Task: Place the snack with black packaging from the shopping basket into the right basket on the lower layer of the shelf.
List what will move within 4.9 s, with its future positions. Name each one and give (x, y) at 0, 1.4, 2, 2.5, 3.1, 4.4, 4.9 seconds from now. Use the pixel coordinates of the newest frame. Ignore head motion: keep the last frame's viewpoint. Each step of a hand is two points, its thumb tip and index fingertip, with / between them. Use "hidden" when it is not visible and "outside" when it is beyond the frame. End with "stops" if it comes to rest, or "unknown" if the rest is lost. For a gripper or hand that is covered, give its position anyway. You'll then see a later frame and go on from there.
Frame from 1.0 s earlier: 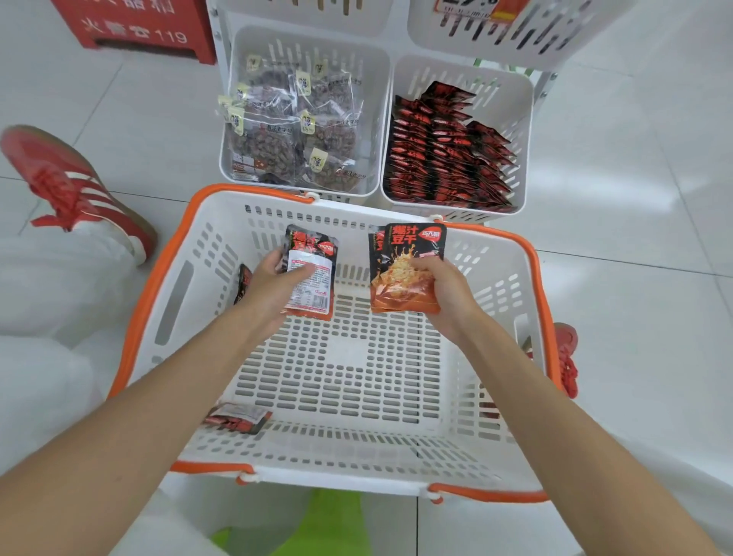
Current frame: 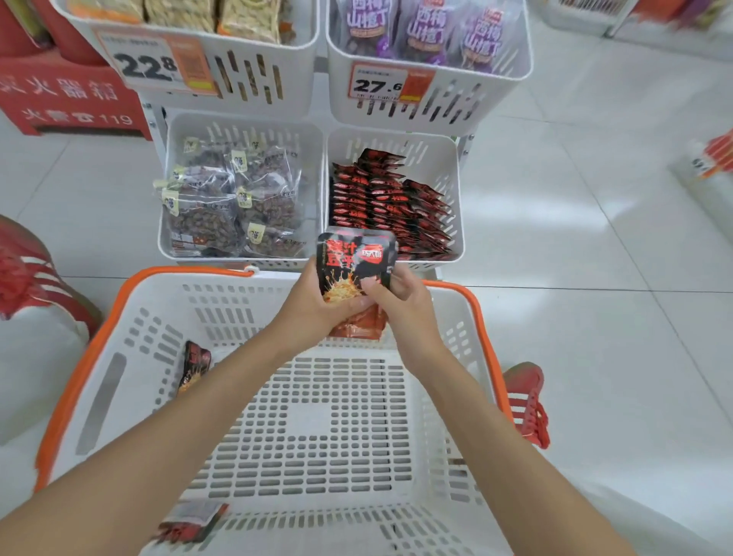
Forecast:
black and orange snack packets: (356, 281) (427, 179) (416, 170) (420, 171) (427, 166) stops
black and orange snack packet: (190, 522) (190, 522) (190, 522) (190, 522) (190, 522) (178, 520) (174, 469)
left hand: (375, 303)/(353, 259) (387, 221)/(364, 181) (388, 221)/(364, 183) (388, 223)/(367, 185) (201, 344)/(191, 311) (132, 379)/(103, 330) (117, 370)/(98, 329)
right hand: (363, 283)/(369, 268) (429, 183)/(431, 163) (399, 176)/(423, 151) (414, 188)/(430, 164) (279, 384)/(273, 350) (129, 540)/(155, 517) (174, 434)/(173, 453)

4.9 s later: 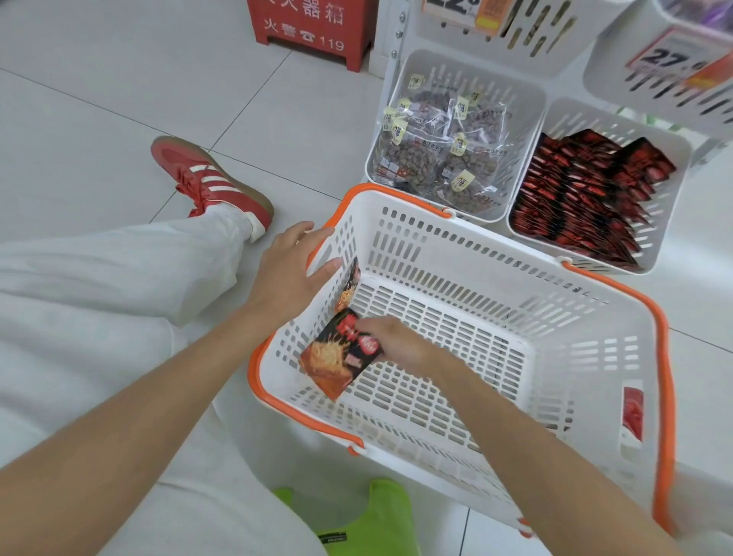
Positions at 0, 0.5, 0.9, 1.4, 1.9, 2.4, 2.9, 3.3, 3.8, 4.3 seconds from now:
black and orange snack packet: (340, 352) (310, 216) (325, 216) (447, 197) hidden hidden hidden hidden hidden hidden
black and orange snack packet: (348, 288) (348, 288) (369, 279) (448, 227) (523, 224) (562, 195) (549, 177) (548, 188) (538, 189) (536, 195)
left hand: (341, 258)/(328, 221) (311, 218)/(306, 214) (324, 223)/(321, 220) (460, 231)/(455, 226) (545, 240)/(537, 215) (557, 189)/(567, 148) (531, 194)/(543, 166) (534, 204)/(541, 170) (525, 210)/(528, 181) (528, 210)/(528, 186)
right hand: (351, 325)/(342, 340) (349, 263)/(360, 273) (380, 281)/(368, 277) (464, 236)/(486, 200) (556, 218)/(547, 217) (587, 202)/(594, 189) (562, 179)/(592, 144) (567, 177)/(602, 143) (537, 199)/(574, 168) (535, 205)/(567, 174)

